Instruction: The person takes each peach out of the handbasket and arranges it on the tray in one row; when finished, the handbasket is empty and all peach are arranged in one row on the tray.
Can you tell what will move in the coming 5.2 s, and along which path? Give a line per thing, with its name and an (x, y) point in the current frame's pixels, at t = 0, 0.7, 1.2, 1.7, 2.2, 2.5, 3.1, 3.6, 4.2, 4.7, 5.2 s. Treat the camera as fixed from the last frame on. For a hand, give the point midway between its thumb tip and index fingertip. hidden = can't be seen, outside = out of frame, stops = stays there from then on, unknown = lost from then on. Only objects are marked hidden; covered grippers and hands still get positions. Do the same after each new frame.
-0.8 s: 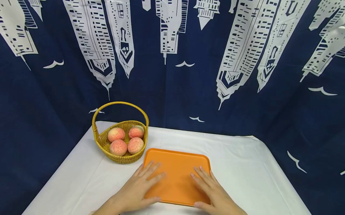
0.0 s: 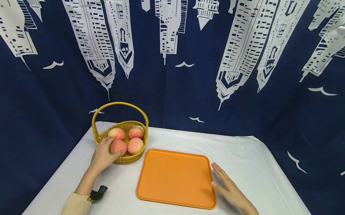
pink peach: (119, 148) (119, 148) (119, 148) (119, 148) (118, 144) (121, 142) (158, 151) (189, 165) (203, 172) (205, 175) (205, 177)
left hand: (123, 144) (124, 145) (123, 145) (123, 145) (122, 142) (126, 141) (164, 150) (196, 164) (211, 171) (211, 174) (211, 175)
right hand: (215, 172) (215, 177) stops

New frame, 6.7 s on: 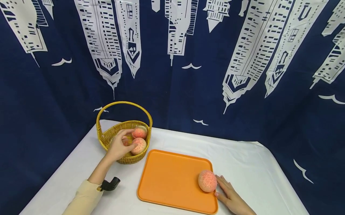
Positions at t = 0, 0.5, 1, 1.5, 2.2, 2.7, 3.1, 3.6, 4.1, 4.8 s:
pink and yellow peach: (123, 142) (120, 142) (122, 142) (123, 142) (123, 138) (133, 139) (155, 148) (177, 161) (189, 173) (189, 176)
left hand: (140, 138) (127, 135) (128, 139) (128, 141) (127, 135) (137, 137) (161, 146) (183, 161) (194, 171) (195, 174)

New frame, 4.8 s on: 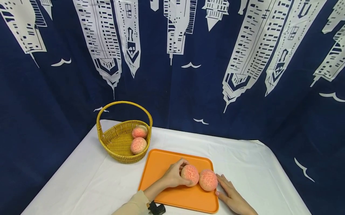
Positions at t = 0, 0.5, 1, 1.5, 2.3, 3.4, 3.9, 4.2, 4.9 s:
pink peach: (139, 146) (139, 146) (139, 146) (139, 146) (139, 146) (139, 146) (139, 146) (139, 145) (140, 136)
left hand: (195, 174) (195, 174) (196, 174) (193, 166) (141, 134) (143, 143) (143, 144) (143, 143) (143, 135)

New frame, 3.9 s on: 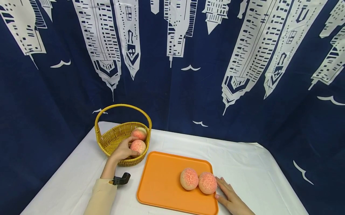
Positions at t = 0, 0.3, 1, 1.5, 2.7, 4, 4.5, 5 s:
pink peach: (138, 148) (138, 147) (139, 138) (155, 148) (172, 173) stops
left hand: (142, 146) (142, 145) (142, 137) (160, 147) (177, 173) (168, 157) (139, 128) (140, 129)

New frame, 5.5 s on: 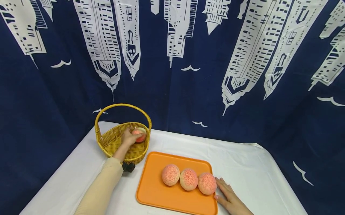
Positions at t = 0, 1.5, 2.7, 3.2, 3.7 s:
pink and yellow peach: (139, 135) (142, 142) (152, 168) (153, 170) (153, 171)
left hand: (141, 131) (147, 141) (158, 169) stops

